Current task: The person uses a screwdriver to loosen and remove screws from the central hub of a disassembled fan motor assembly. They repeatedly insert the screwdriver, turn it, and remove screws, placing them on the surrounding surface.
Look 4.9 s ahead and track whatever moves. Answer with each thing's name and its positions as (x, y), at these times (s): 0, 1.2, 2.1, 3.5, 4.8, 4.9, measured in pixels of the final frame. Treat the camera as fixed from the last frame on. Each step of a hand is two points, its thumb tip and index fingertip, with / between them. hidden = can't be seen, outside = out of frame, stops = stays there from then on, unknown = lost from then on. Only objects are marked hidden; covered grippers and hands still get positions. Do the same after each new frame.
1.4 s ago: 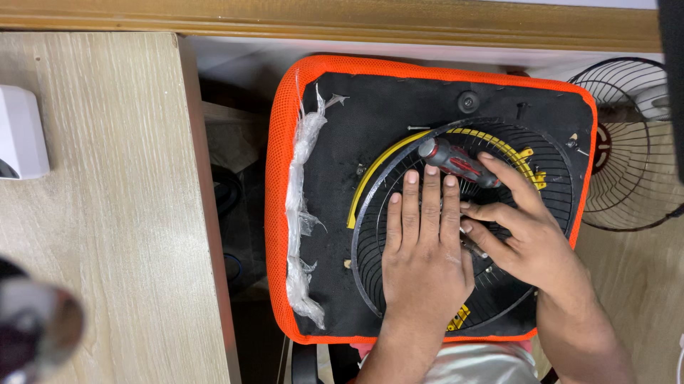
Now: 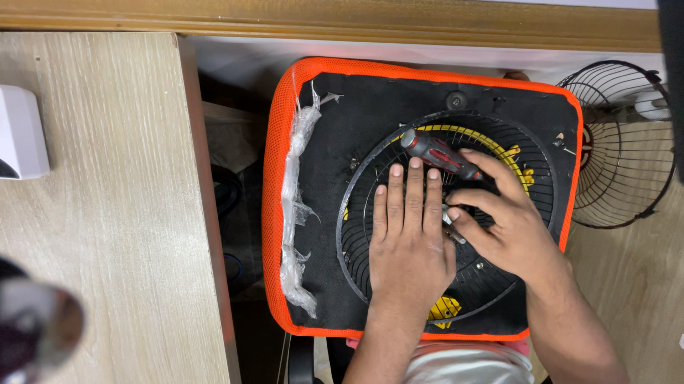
red and gray screwdriver: (449, 160) (448, 160) (458, 162) (562, 187) (569, 177) (569, 177)
black fan grille with motor hub: (447, 218) (442, 217) (442, 214) (449, 226) (457, 230) (455, 230)
left hand: (442, 234)/(430, 171) (439, 226)/(440, 191) (446, 229)/(443, 192) (457, 220)/(451, 189) (459, 221)/(452, 211) (459, 218)/(450, 213)
right hand: (450, 214)/(450, 198) (446, 214)/(450, 187) (463, 195)/(481, 172) (490, 203)/(503, 186) (499, 199)/(522, 164) (497, 201)/(521, 165)

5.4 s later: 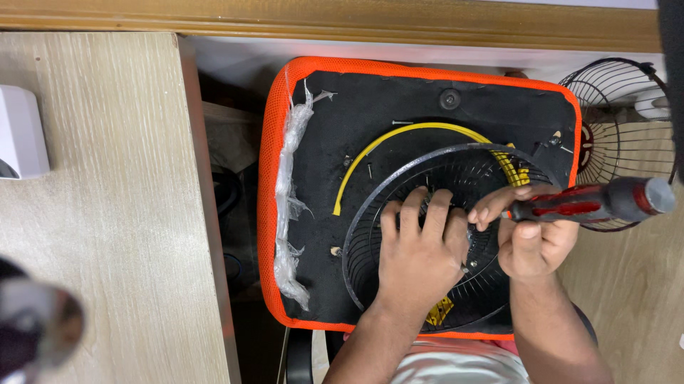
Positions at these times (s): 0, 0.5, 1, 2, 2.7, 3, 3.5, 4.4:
red and gray screwdriver: (572, 205) (557, 197) (548, 205) (546, 233) (539, 224) (536, 211) (527, 217) (517, 238)
black fan grille with motor hub: (453, 237) (448, 231) (447, 231) (444, 228) stops
left hand: (460, 225)/(454, 216) (456, 224)/(448, 210) (455, 219)/(445, 212) (454, 216)/(444, 211) (453, 216)/(443, 211) (454, 215)/(447, 205) (451, 217)/(443, 208) (470, 227)/(436, 169)
right hand: (529, 231)/(517, 194) (518, 225)/(508, 186) (507, 227)/(502, 194) (493, 250)/(508, 209) (487, 237)/(501, 196) (512, 222)/(498, 190) (463, 220)/(480, 202) (447, 226)/(467, 213)

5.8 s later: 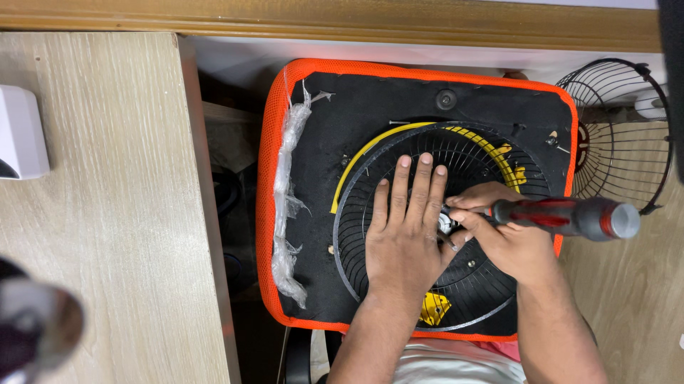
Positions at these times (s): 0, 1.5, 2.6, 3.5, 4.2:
red and gray screwdriver: (545, 215) (557, 196) (570, 204) (554, 217) (451, 156)
left hand: (472, 230)/(439, 166) (476, 232)/(440, 167) (468, 223)/(449, 168) (462, 223)/(445, 171) (460, 232)/(450, 219)
right hand: (455, 213)/(458, 206) (462, 207)/(463, 198) (469, 213)/(468, 203) (459, 222)/(465, 218) (480, 206)/(474, 194)

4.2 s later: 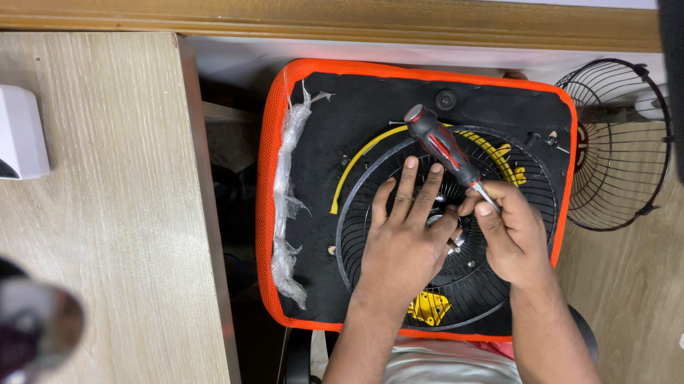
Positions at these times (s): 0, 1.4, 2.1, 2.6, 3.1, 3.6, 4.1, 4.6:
red and gray screwdriver: (450, 156) (441, 161) (445, 162) (441, 163) (429, 179) (424, 180) (416, 180) (434, 183)
left hand: (459, 232)/(448, 219) (450, 232)/(436, 190) (456, 235)/(442, 190) (451, 235)/(440, 186) (453, 239)/(438, 190) (446, 239)/(435, 190) (444, 235)/(428, 184) (439, 240)/(440, 193)
right hand: (478, 206)/(472, 194) (449, 216)/(455, 204) (450, 217)/(455, 201) (447, 215)/(454, 202) (447, 219)/(450, 207) (446, 219)/(447, 208) (440, 215)/(442, 203) (464, 221)/(452, 205)

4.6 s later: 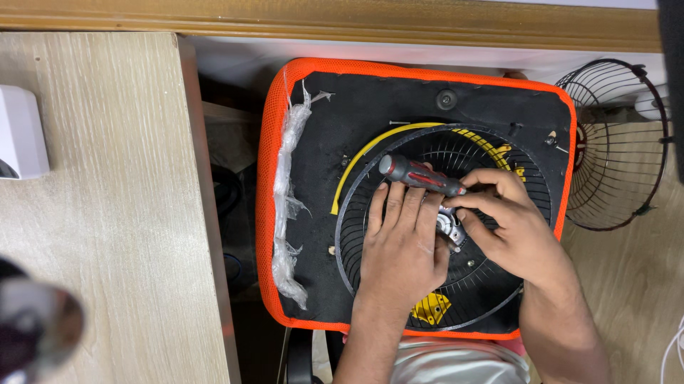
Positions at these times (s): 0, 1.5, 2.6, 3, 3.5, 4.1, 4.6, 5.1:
right hand: (462, 218)/(450, 203) (448, 221)/(451, 206) (452, 210)/(455, 197) (451, 212)/(455, 199) (449, 210)/(456, 196) (449, 209)/(454, 200) (449, 212)/(455, 199) (454, 214)/(458, 202)

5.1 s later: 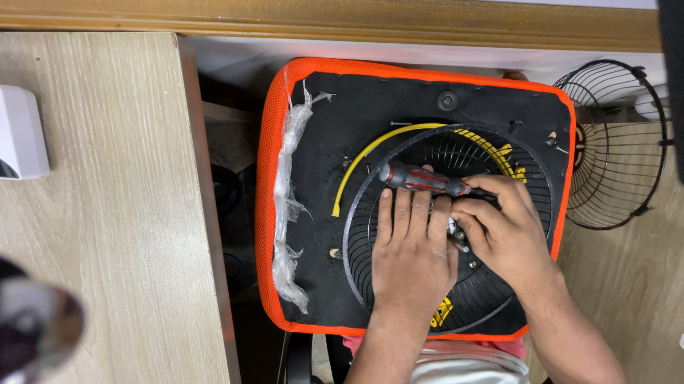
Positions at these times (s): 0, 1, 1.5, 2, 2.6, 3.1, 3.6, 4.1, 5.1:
left hand: (449, 241)/(442, 192) (449, 227)/(440, 203) (452, 221)/(444, 206) (441, 212)/(431, 207) (446, 214)/(440, 199) (453, 231)/(435, 186) (452, 238)/(426, 182) (434, 222)/(426, 187) (452, 246)/(431, 186)
right hand: (453, 216)/(457, 204) (454, 215)/(457, 201) (459, 214)/(461, 201) (456, 223)/(447, 195) (452, 217)/(454, 193) (462, 225)/(446, 208) (447, 217)/(438, 203) (461, 223)/(449, 203) (445, 215)/(448, 201)

